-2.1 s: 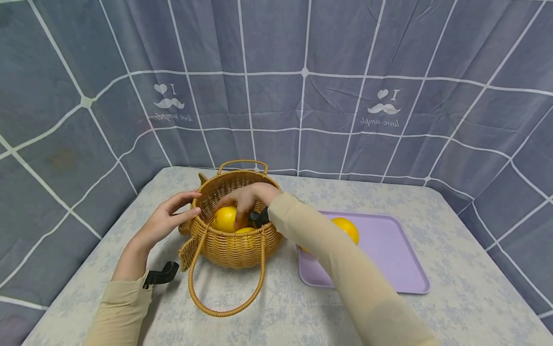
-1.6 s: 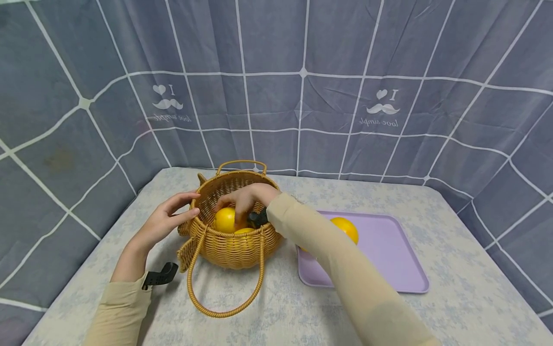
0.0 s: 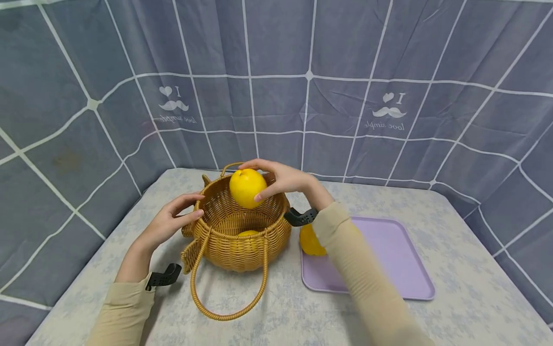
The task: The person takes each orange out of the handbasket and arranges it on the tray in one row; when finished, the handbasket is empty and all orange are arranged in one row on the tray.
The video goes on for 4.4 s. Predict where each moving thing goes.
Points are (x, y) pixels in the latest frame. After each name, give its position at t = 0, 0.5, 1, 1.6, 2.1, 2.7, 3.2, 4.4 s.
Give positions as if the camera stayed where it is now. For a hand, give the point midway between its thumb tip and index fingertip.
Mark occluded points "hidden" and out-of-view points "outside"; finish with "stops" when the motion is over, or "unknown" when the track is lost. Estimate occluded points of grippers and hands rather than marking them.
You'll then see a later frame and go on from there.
yellow orange: (248, 188) (308, 180) (360, 198) (379, 224) (382, 238) (379, 246) stops
right hand: (244, 184) (310, 175) (364, 194) (384, 216) (383, 229) (377, 238) stops

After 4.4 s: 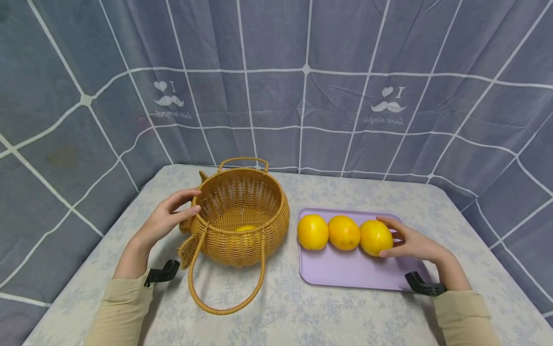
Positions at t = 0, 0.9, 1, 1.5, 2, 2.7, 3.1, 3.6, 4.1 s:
right hand: (376, 235) (345, 192) (333, 186) (266, 176) (232, 198) (231, 220) (236, 227) (233, 221) (230, 225)

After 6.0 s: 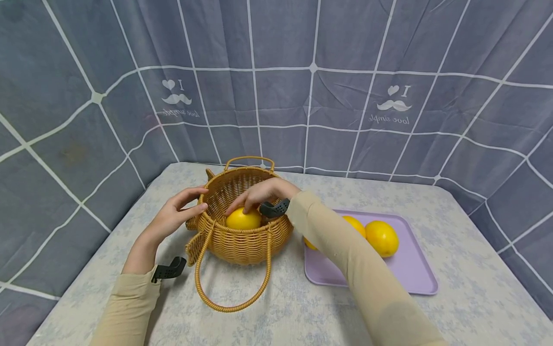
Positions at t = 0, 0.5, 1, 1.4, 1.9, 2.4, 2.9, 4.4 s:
yellow orange: (244, 220) (245, 217) (245, 217) (247, 217) (239, 212) (228, 200) (258, 191) (411, 212)
right hand: (231, 213) (235, 215) (236, 215) (237, 215) (230, 209) (221, 197) (255, 187) (418, 209)

